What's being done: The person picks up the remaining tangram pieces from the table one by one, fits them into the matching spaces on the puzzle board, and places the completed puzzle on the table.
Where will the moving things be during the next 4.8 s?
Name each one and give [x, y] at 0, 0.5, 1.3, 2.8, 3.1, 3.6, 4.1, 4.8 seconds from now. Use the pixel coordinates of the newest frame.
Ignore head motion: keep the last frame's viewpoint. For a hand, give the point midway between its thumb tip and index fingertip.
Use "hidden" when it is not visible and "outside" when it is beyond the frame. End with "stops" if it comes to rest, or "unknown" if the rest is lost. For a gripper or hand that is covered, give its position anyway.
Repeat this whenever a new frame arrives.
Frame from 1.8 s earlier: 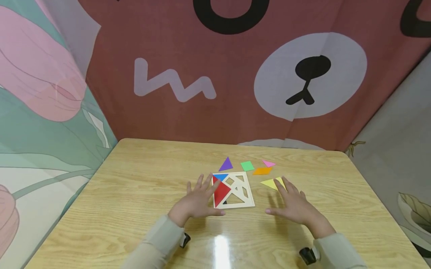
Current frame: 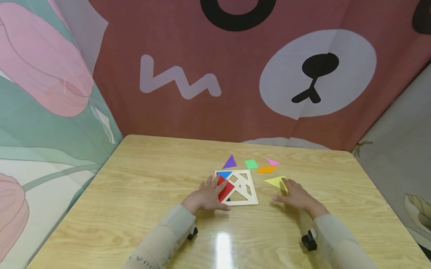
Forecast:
large yellow triangle tangram piece: [277, 182] [277, 182] [277, 181] [280, 183] [281, 183] [278, 184] [268, 184] [258, 187]
right hand: [281, 188] [282, 184] [284, 181] [287, 181] [289, 181] [287, 179] [276, 179] [266, 181]

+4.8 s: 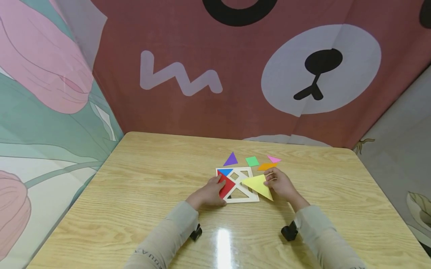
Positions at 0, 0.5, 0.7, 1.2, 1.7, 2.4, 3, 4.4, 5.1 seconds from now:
large yellow triangle tangram piece: [259, 185] [254, 189] [253, 189] [250, 192] [247, 193] [244, 192] [240, 192] [237, 194] [236, 194]
right hand: [267, 179] [261, 182] [259, 182] [255, 185] [252, 185] [248, 182] [243, 183] [240, 187] [239, 190]

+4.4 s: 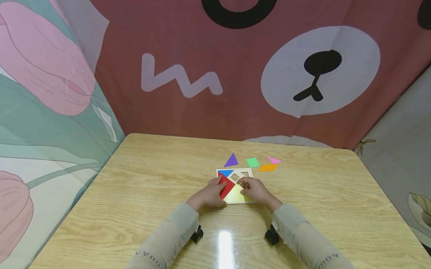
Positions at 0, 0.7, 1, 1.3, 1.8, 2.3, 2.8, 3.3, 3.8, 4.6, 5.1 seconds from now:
right hand: [241, 188] [240, 190] [240, 191] [241, 191] [247, 188] [253, 185] [257, 181] [262, 179] [264, 177] [264, 171] [264, 169]

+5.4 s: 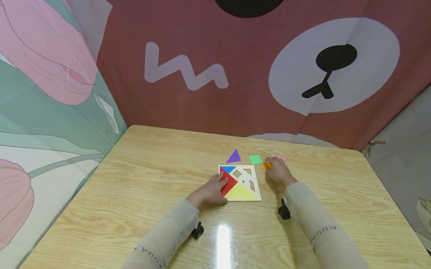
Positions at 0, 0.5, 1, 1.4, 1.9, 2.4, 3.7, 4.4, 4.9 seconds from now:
orange parallelogram tangram piece: [267, 166] [267, 166] [266, 167] [266, 168] [266, 171] [268, 174] [265, 178] [262, 179] [262, 180]
right hand: [269, 166] [270, 168] [271, 169] [270, 170] [269, 172] [271, 173] [268, 174] [265, 175] [264, 175]

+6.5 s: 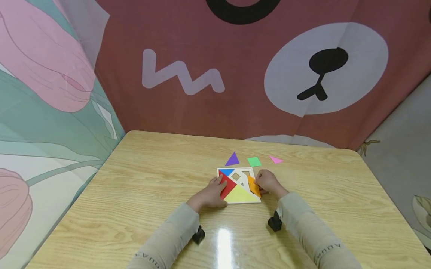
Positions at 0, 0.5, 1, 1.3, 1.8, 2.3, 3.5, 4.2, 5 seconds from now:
right hand: [258, 182] [257, 183] [256, 185] [256, 185] [257, 186] [256, 182] [258, 167] [257, 166] [258, 163]

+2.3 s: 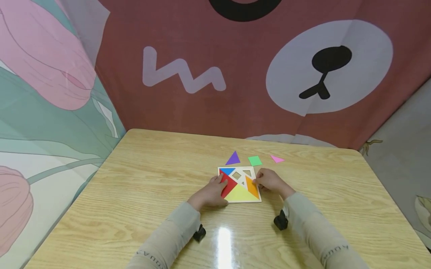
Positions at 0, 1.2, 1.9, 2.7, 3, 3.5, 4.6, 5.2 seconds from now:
right hand: [257, 181] [259, 167] [259, 165] [259, 162] [258, 164] [262, 163] [265, 161] [260, 163]

